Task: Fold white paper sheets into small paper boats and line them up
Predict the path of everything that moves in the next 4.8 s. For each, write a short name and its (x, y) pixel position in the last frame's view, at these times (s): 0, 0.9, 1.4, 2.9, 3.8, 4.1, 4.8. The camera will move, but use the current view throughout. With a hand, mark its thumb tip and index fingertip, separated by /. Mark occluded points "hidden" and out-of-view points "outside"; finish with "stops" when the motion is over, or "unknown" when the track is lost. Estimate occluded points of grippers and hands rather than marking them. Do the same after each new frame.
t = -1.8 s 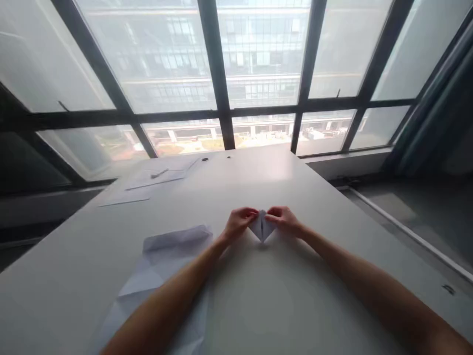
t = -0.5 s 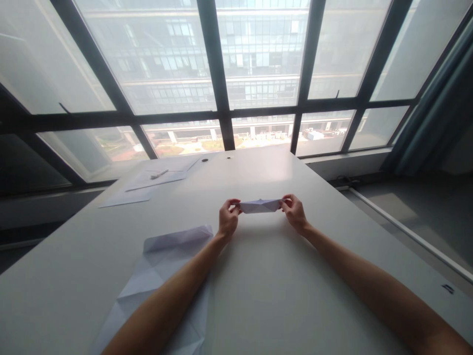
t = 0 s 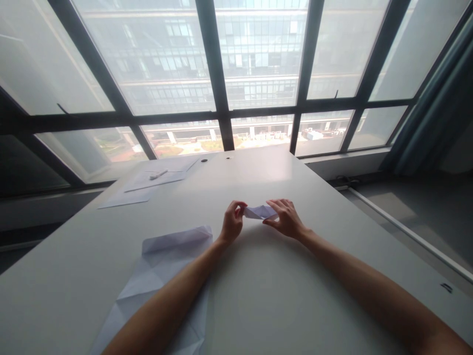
left hand: (245, 208)/(247, 207) (257, 217)/(246, 194) (258, 216)/(249, 197) (260, 217)/(258, 202) (259, 217)/(256, 200) (261, 219)/(257, 202) (261, 215)/(259, 208)
right hand: (264, 220)/(265, 204) (265, 219)/(265, 218) (264, 217)/(269, 223) (260, 221)/(260, 221) (260, 225)/(259, 220) (260, 221)/(261, 219) (260, 219)/(258, 209)

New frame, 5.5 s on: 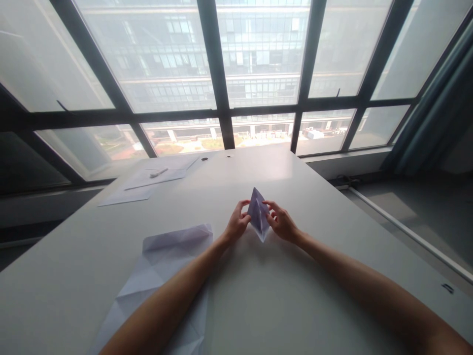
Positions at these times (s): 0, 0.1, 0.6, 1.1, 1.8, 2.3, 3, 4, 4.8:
right hand: (267, 215)/(262, 203) (268, 215)/(263, 206) (268, 214)/(265, 213) (271, 213)/(269, 211) (272, 217)/(268, 214) (272, 217)/(268, 215) (277, 204)/(275, 208) (262, 213)/(266, 217) (274, 207)/(279, 214)

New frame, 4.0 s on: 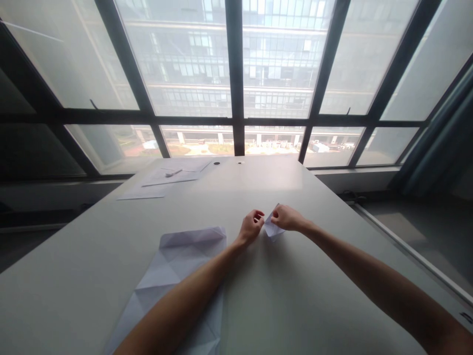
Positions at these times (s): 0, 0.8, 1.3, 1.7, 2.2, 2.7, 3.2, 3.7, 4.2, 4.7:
small white paper boat: (272, 226) (276, 222) (274, 216) (270, 190) stops
left hand: (263, 219)/(265, 216) (260, 216)/(261, 214) (257, 216)/(258, 212) (257, 217)/(257, 212) (257, 218)/(258, 214) (257, 218)/(257, 213) (257, 218)/(258, 213) (262, 214)/(262, 216) (267, 222)/(269, 224) (266, 225)/(269, 226)
right hand: (272, 220)/(276, 225) (284, 215)/(289, 223) (276, 213)/(279, 216) (270, 189)/(273, 187) (268, 186)/(273, 186) (269, 188)/(272, 187) (270, 185)/(273, 184) (267, 210)/(270, 217) (268, 225)/(266, 228) (269, 224)/(268, 230)

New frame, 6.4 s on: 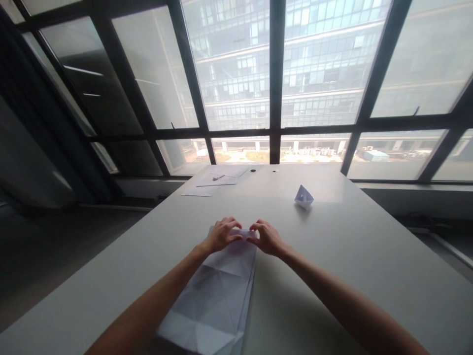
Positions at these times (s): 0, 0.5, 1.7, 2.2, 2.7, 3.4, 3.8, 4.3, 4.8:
creased white paper sheet: (220, 277) (228, 273) (301, 267) (302, 267) (304, 266) stops
left hand: (242, 235)/(242, 230) (236, 223)/(239, 221) (297, 249)/(302, 237) (297, 247)/(301, 235) (300, 252)/(301, 232) (301, 251)/(302, 230) unknown
right hand: (248, 238)/(250, 232) (258, 229)/(257, 230) (322, 229)/(323, 222) (320, 236)/(317, 236) (307, 246)/(304, 231) (306, 245)/(307, 228) (306, 246)/(308, 227) (302, 250)/(301, 229) (313, 238)/(313, 224)

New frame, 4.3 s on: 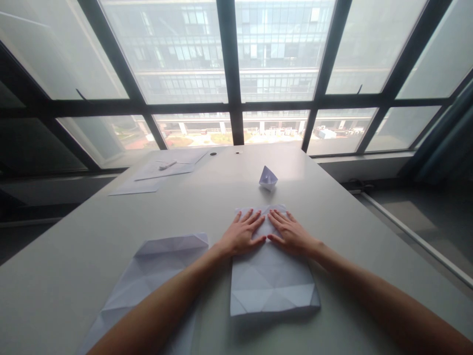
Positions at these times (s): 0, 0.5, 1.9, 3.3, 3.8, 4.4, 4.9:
right hand: (268, 237)/(266, 215) (278, 222)/(278, 207) (272, 230)/(269, 214) (271, 235)/(264, 216) (270, 235)/(265, 217) unknown

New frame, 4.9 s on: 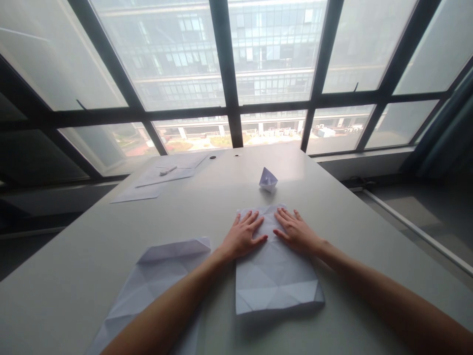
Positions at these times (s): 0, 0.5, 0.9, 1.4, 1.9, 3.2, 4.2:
creased white paper sheet: (274, 253) (274, 254) (274, 254) (277, 245) (277, 243) (272, 231) (273, 220)
right hand: (274, 231)/(274, 214) (280, 220)/(277, 204) (276, 232)/(270, 218) (280, 227)/(275, 213) (281, 227)/(273, 216) (281, 228)/(279, 219) (295, 206)/(301, 188)

